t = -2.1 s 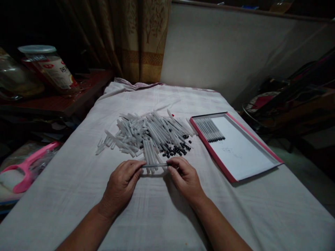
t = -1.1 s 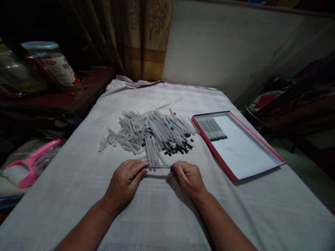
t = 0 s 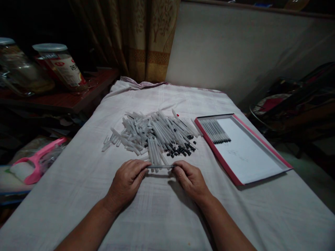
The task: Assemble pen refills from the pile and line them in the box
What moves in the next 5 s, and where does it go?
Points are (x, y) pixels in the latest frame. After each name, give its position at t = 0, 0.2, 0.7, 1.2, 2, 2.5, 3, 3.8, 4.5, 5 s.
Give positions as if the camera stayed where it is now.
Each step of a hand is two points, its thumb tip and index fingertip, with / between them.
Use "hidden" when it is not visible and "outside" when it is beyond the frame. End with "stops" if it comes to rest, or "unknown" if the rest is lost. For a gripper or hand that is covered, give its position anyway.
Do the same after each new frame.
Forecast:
translucent pen with black end: (161, 167) (161, 167) (161, 166) (161, 167) (162, 171) (174, 162) (177, 163) (166, 172) (170, 159) (228, 128)
clear pen cap: hidden hidden hidden hidden hidden hidden (139, 149) (150, 168) (154, 155) hidden
left hand: (147, 170)/(152, 164) (147, 170)/(152, 164) (147, 170)/(152, 165) (147, 170)/(153, 165) (152, 174)/(156, 168) (143, 152)/(143, 149) (138, 155)/(139, 150) (150, 170)/(154, 167) (149, 163)/(151, 156) (144, 154)/(144, 151)
right hand: (175, 169)/(172, 170) (175, 169)/(172, 169) (176, 168)/(172, 168) (176, 168)/(174, 173) (169, 174)/(166, 164) (182, 164)/(176, 163) (183, 165)/(177, 161) (175, 173)/(170, 173) (185, 163)/(179, 162) (232, 129)/(230, 130)

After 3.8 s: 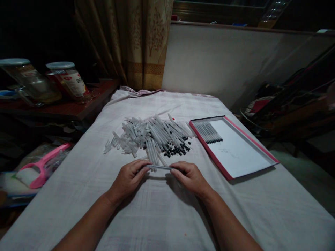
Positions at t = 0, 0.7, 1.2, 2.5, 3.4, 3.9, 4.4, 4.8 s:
translucent pen with black end: (162, 167) (164, 156) (218, 129) hidden (216, 130) stops
clear pen cap: (148, 166) (152, 154) hidden hidden hidden hidden hidden hidden
left hand: (148, 168)/(151, 165) (147, 161)/(149, 156) (142, 153)/(143, 151) (139, 153)/(140, 161) (145, 162)/(147, 154) (144, 163)/(148, 155) (141, 161)/(147, 154) (137, 158)/(143, 154)
right hand: (171, 170)/(166, 170) (179, 160)/(174, 160) (223, 129)/(222, 131) (194, 129)/(192, 129) (167, 162)/(163, 160) (175, 150)/(171, 151) (179, 143)/(178, 145) (195, 151)/(192, 150)

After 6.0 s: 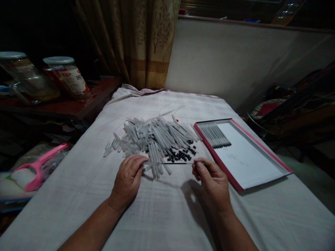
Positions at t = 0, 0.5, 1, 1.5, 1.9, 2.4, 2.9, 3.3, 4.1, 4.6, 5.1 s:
translucent pen barrel: (147, 163) (147, 162) (154, 164) (153, 165) (159, 170) (161, 170) (160, 171) stops
small black end plug: hidden hidden hidden hidden (178, 168) (172, 170) (172, 171) (172, 171) (172, 173) (173, 173) hidden
left hand: (141, 165)/(149, 160) (141, 166)/(148, 160) (149, 172)/(155, 165) (149, 172)/(153, 165) (152, 175)/(158, 168) (152, 175)/(158, 168) stops
right hand: (197, 163)/(195, 161) (192, 163)/(188, 160) (178, 170)/(174, 159) (190, 160)/(190, 160) (174, 172)/(173, 169) (174, 174)/(168, 168) (174, 174)/(168, 169) (173, 174)/(169, 176) (174, 175)/(172, 173) (174, 175)/(171, 173) (174, 175)/(171, 176)

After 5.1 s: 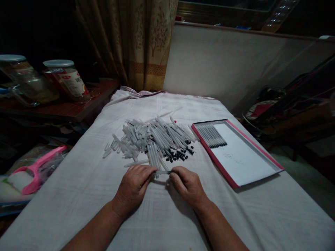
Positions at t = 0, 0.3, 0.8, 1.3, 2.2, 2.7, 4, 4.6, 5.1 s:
translucent pen barrel: (161, 172) (160, 172) (160, 174) (160, 175) (164, 169) (165, 167) (158, 171) (159, 177) (157, 178)
clear pen cap: hidden hidden hidden hidden hidden (122, 158) (138, 163) (146, 170) (146, 173)
left hand: (153, 176)/(157, 170) (153, 176)/(157, 170) (153, 177)/(158, 171) (154, 178)/(160, 171) (126, 157)/(128, 156) (127, 157)/(128, 154) (142, 163)/(141, 162) (149, 172)/(147, 170) (151, 175)/(148, 173)
right hand: (173, 174)/(170, 175) (172, 174)/(169, 175) (171, 174)/(169, 179) (171, 171)/(173, 185) (176, 169)/(172, 167) (174, 170)/(171, 165) (169, 174)/(168, 170) (166, 182)/(160, 178) (165, 182)/(157, 178)

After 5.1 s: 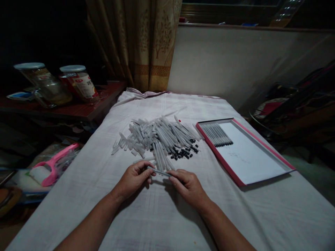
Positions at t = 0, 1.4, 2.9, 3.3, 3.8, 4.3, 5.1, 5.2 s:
translucent pen barrel: (163, 173) (227, 129) (227, 133) stops
thin black ink refill: hidden hidden hidden hidden hidden (181, 130) (182, 153) (183, 153)
left hand: (157, 171)/(154, 169) (146, 157)/(146, 154) (147, 157)/(148, 155) (148, 159)/(148, 155) (149, 163)/(151, 157) stops
right hand: (170, 178)/(163, 174) (228, 130)/(227, 129) (182, 143)/(185, 143) (188, 148)/(183, 145) (182, 140)/(178, 141) (182, 140)/(180, 141) (201, 150)/(199, 151) (201, 150)/(199, 151)

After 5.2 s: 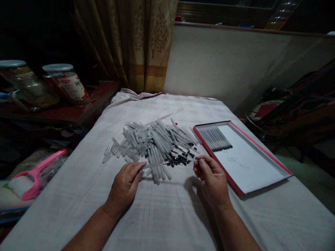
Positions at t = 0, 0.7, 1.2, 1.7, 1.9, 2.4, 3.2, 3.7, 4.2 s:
translucent pen barrel: (149, 165) (157, 172) (155, 171) (157, 172) stops
left hand: (141, 172)/(147, 164) (149, 178)/(153, 171) (147, 175)/(151, 170) (148, 176)/(152, 170) stops
right hand: (199, 159)/(197, 159) (171, 176)/(166, 164) (174, 168)/(172, 166) (173, 172)/(168, 169) (173, 174)/(168, 170) (173, 174)/(167, 170) (172, 176)/(168, 177) (172, 176)/(169, 176) (173, 176)/(170, 173)

